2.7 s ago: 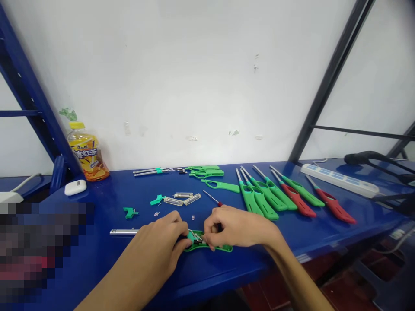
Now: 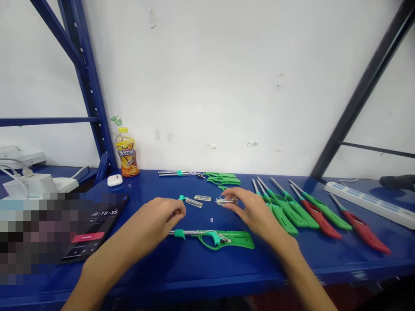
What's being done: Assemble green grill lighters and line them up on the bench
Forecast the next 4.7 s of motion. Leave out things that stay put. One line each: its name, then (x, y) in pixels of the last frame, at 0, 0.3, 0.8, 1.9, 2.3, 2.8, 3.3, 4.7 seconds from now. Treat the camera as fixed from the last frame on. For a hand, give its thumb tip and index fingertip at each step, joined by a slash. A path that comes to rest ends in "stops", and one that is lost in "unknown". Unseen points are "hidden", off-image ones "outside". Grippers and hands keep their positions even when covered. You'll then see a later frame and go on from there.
clear gas cartridge: (226, 201) (222, 207) (221, 203) (216, 211) (216, 210) hidden hidden (235, 211)
left hand: (182, 212)/(182, 222) (191, 206)/(198, 208) (193, 201)/(198, 201) (206, 206)/(208, 207) (206, 206)/(209, 207) (207, 214)/(214, 223) (202, 219)/(211, 224) (208, 218)/(214, 220)
right hand: (225, 203)/(222, 196) (219, 209)/(213, 199) (220, 206)/(213, 200) (212, 215)/(212, 213) (212, 215)/(211, 212) (216, 213)/(217, 221) (221, 213)/(217, 224) (229, 214)/(225, 217)

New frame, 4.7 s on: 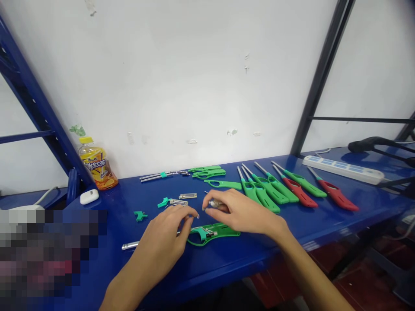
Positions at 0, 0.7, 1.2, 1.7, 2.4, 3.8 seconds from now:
clear gas cartridge: (216, 205) (215, 220) (211, 227) (211, 228) (207, 222) (218, 211)
left hand: (191, 217)/(198, 218) (192, 231)/(196, 235) (193, 232)/(197, 234) (193, 232)/(196, 237) (192, 233)/(195, 237) (203, 224)/(208, 226)
right hand: (210, 209)/(207, 213) (209, 228)/(216, 234) (213, 227)/(222, 236) (213, 226)/(220, 235) (205, 222)/(212, 228) (212, 224)/(214, 221)

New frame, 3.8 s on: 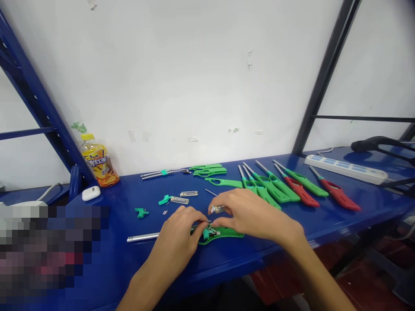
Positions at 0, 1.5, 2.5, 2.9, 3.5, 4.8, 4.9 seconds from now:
right hand: (213, 222)/(214, 218) (216, 218)/(217, 222) (216, 223)/(219, 227) (214, 222)/(216, 226) (215, 217)/(215, 219) (220, 219)/(216, 213) (220, 218)/(219, 215)

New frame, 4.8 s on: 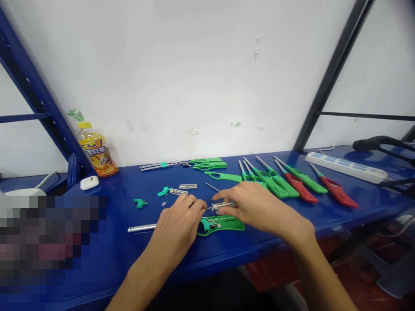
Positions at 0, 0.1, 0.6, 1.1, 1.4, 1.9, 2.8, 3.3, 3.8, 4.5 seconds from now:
clear gas cartridge: (223, 205) (224, 206) (222, 208) (220, 210) (221, 209) (225, 210) (227, 219) (228, 222) stops
left hand: (202, 209)/(205, 211) (202, 209)/(205, 211) (203, 211)/(206, 215) (201, 211)/(205, 221) (202, 210)/(208, 219) (200, 213)/(206, 212) (212, 231)/(206, 225) (209, 232)/(210, 221) (210, 233)/(215, 227) (209, 232)/(215, 224)
right hand: (219, 211)/(215, 206) (219, 211)/(218, 207) (216, 214)/(216, 214) (215, 216)/(218, 217) (214, 216)/(216, 218) (218, 218)/(218, 215) (223, 222)/(220, 225) (233, 225)/(223, 227) (237, 222)/(226, 230) (224, 185)/(217, 179)

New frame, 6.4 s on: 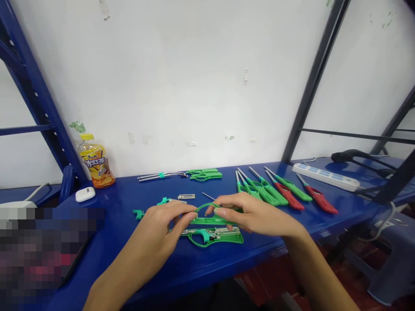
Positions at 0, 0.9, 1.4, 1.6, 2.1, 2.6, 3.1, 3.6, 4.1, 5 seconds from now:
green grill lighter with metal barrel: (200, 236) (200, 239) (200, 237) (200, 237) (200, 237) (200, 237) (201, 237) (201, 237) (201, 237) (205, 219)
green lighter cover shell: (215, 217) (210, 229) (212, 234) (212, 234) (213, 234) (213, 235) (213, 235) (213, 235) (215, 235) (218, 220)
left hand: (192, 210)/(196, 208) (183, 227)/(190, 220) (184, 234)/(192, 231) (185, 234)/(192, 232) (185, 233)/(194, 231) (186, 233)/(194, 232) (187, 232)/(195, 231) (188, 231)/(190, 240) (187, 230)/(192, 237) (181, 222)/(190, 202)
right hand: (216, 208)/(208, 215) (221, 244)/(219, 225) (224, 248)/(219, 229) (225, 249)/(219, 230) (227, 248)/(220, 232) (225, 246)/(222, 230) (229, 245)/(239, 237) (229, 250)/(238, 239) (230, 252)/(232, 230) (228, 238)/(246, 226)

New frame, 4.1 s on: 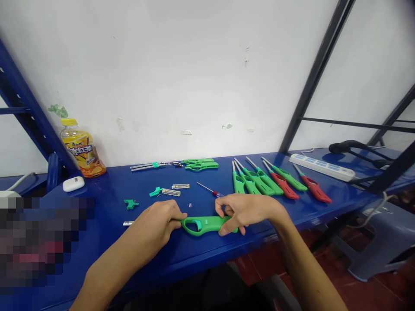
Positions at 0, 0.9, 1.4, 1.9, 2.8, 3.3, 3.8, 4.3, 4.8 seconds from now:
green grill lighter with metal barrel: (194, 225) (197, 208) (204, 204) (210, 199) (207, 211) (201, 206) (206, 205) (190, 199) (203, 174)
green lighter cover shell: (207, 224) (211, 210) (219, 202) (225, 197) (221, 206) (215, 201) (225, 203) (208, 200) (214, 179)
left hand: (180, 219)/(185, 226) (174, 212)/(183, 191) (178, 205)/(183, 201) (183, 201)/(186, 196) (181, 217)/(187, 214) (178, 210)/(183, 209) (181, 208)/(187, 205) (166, 200)/(177, 191) (193, 203)/(193, 177)
right hand: (222, 241)/(226, 219) (221, 227)/(240, 215) (228, 211)/(238, 214) (232, 201)/(240, 210) (232, 219)/(229, 217) (224, 212)/(233, 218) (238, 207)/(221, 196) (228, 223)/(190, 185) (207, 192)/(202, 158)

